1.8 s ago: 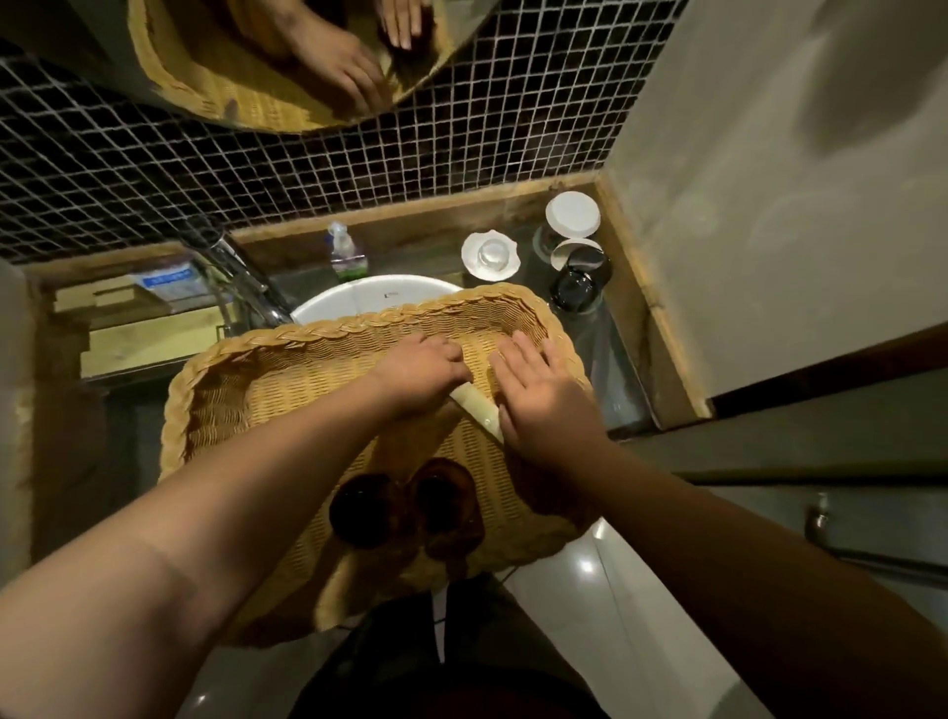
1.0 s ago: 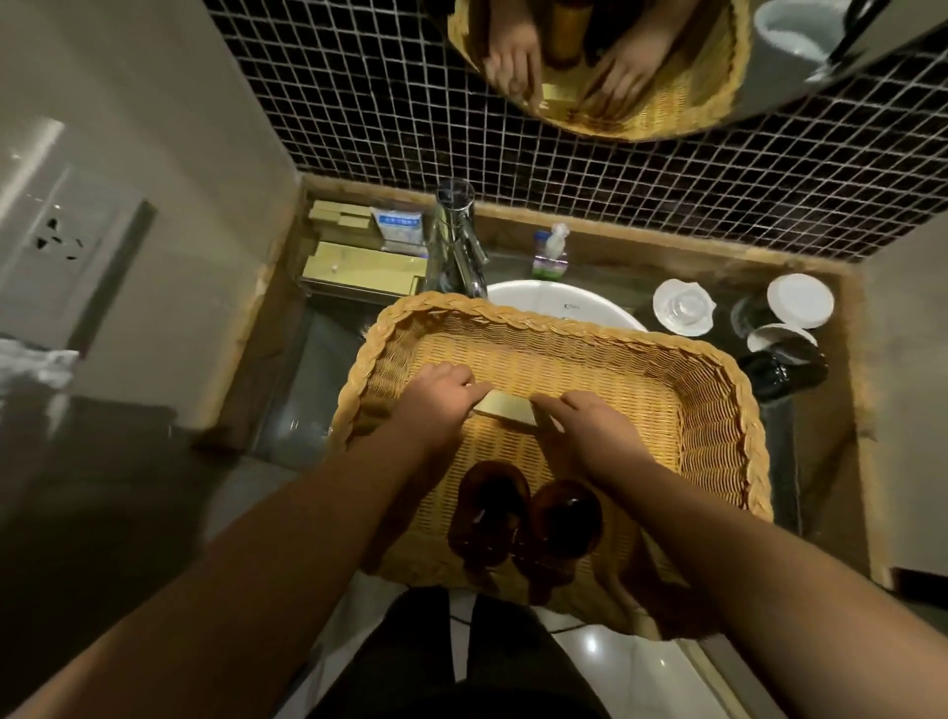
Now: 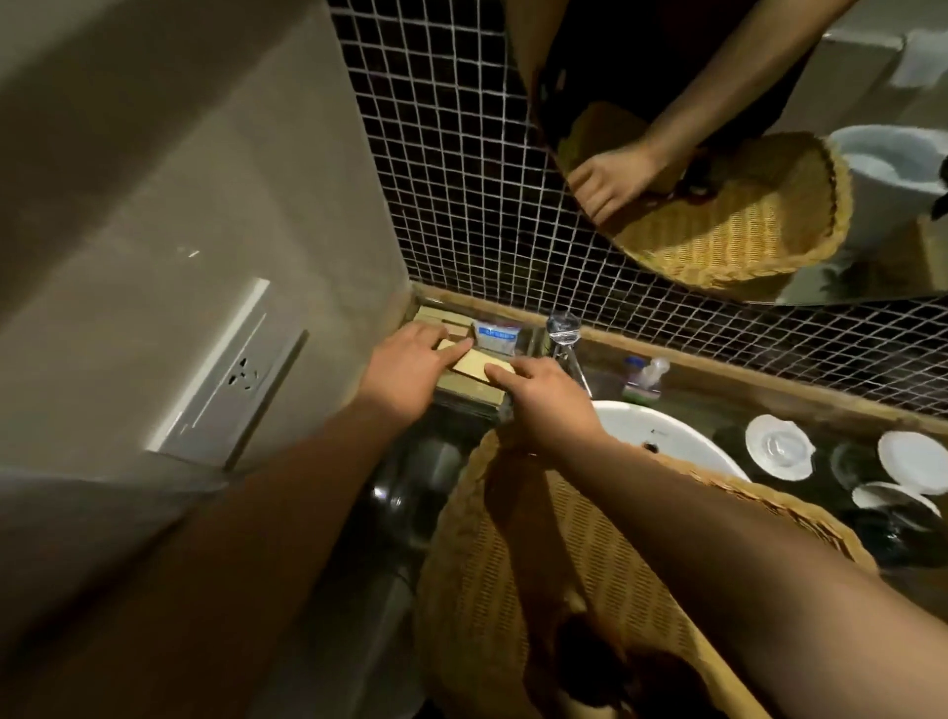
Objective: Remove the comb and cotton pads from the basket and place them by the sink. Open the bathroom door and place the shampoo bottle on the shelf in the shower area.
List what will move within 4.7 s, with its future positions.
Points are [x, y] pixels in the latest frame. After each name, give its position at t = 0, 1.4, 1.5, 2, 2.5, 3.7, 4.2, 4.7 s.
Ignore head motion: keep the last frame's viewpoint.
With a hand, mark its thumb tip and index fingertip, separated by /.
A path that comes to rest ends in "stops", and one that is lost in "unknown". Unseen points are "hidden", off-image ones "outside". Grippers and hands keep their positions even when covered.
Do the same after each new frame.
slim pale yellow box: [477, 362] [441, 340] [441, 340] [438, 345] [449, 360] stops
left hand: [433, 368]/[471, 325] [431, 401]/[446, 343] [431, 401]/[446, 344] [431, 408]/[447, 354] [436, 410]/[450, 353] [469, 385]/[451, 334] [621, 450]/[609, 383] outside
right hand: [512, 416]/[488, 353] [486, 375]/[464, 351] [487, 373]/[468, 352] [462, 381]/[463, 353] [446, 411]/[484, 361] [537, 431]/[520, 362] [691, 502]/[716, 418] outside

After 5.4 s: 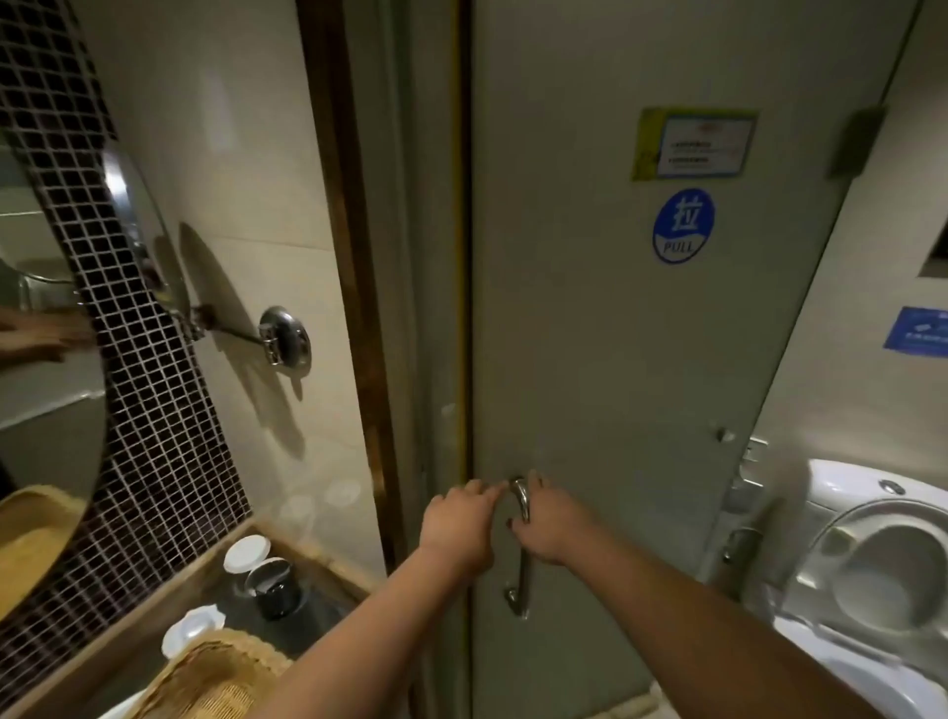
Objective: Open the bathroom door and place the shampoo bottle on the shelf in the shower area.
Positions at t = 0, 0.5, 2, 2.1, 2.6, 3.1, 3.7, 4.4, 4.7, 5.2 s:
frosted glass shower door: [630, 356] [614, 381] [813, 603] [839, 609] outside outside outside [899, 568] stops
left hand: [481, 545]/[505, 477] [522, 523]/[538, 480] outside/[703, 702] outside/[731, 716] outside outside outside [501, 638]/[486, 548] outside/[116, 657] outside
right hand: [507, 520]/[535, 473] [523, 512]/[524, 504] outside/[756, 716] outside outside outside outside [551, 633]/[577, 527] outside/[209, 605] outside

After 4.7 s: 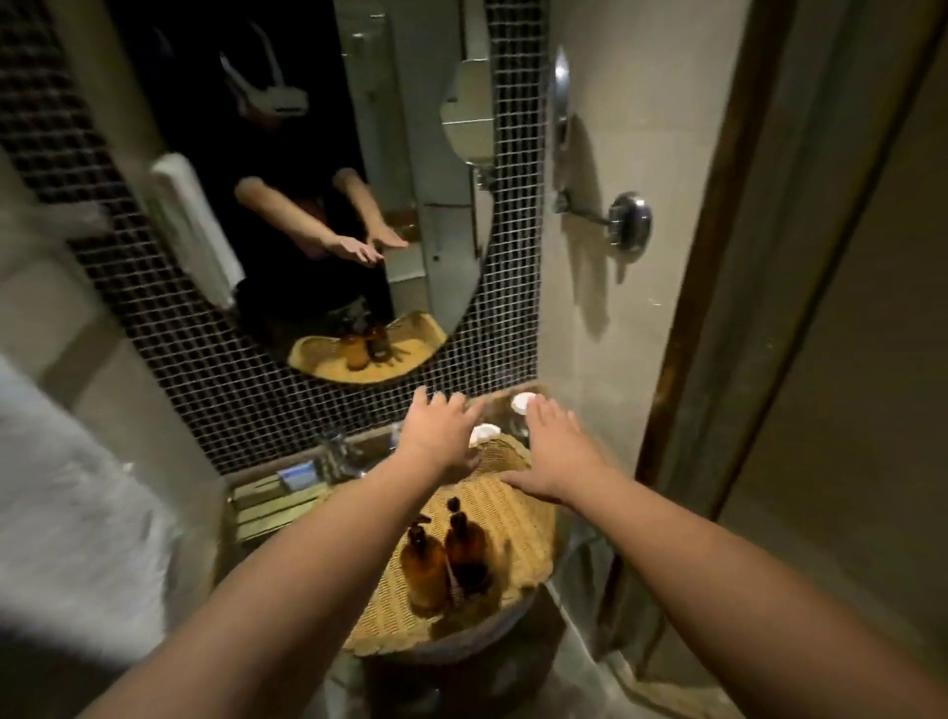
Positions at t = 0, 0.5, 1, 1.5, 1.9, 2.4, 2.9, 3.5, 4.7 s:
amber pump bottle with yellow label: [425, 569] [425, 569] [423, 549] [446, 502] [600, 441] outside outside [865, 246] [688, 227]
amber pump bottle with dark label: [467, 551] [467, 551] [457, 539] [479, 499] [640, 453] outside outside [896, 245] [713, 222]
left hand: [489, 451]/[481, 396] [439, 541]/[401, 476] [455, 568]/[425, 551] [465, 524]/[447, 472] [629, 474]/[614, 425] outside outside [890, 253]/[856, 241] [692, 228]/[673, 208]
right hand: [495, 469]/[532, 392] [429, 539]/[449, 461] [439, 571]/[454, 524] [469, 531]/[470, 490] [612, 479]/[633, 436] outside outside [879, 247]/[887, 231] [708, 228]/[688, 211]

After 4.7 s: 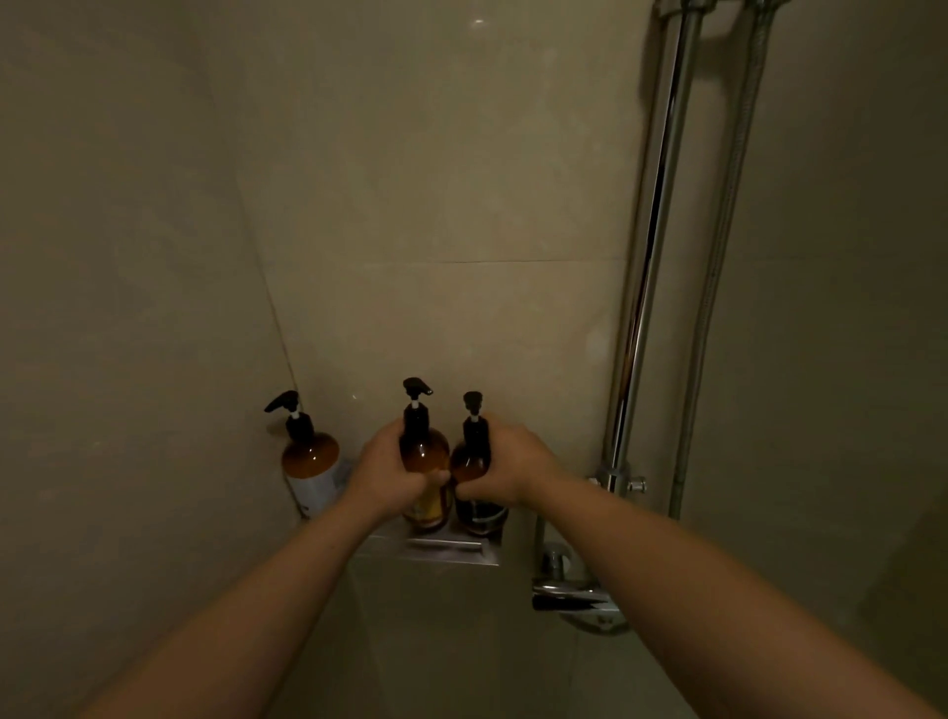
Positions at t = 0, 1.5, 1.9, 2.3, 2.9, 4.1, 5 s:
amber pump bottle with yellow label: [424, 474] [410, 475] [403, 473] [387, 476] [369, 479] stops
amber pump bottle with dark label: [478, 482] [456, 483] [448, 482] [430, 480] [426, 482] [424, 480] [414, 479]
left hand: [449, 474]/[428, 427] [397, 512]/[419, 449] [387, 492]/[411, 447] [365, 507]/[398, 444] [328, 497]/[313, 451] [382, 490]/[389, 439] [365, 495]/[381, 445]
right hand: [456, 492]/[468, 438] [448, 488]/[434, 432] [450, 491]/[435, 438] [436, 491]/[418, 443] [444, 495]/[403, 438] [429, 493]/[401, 436] [416, 479]/[394, 427]

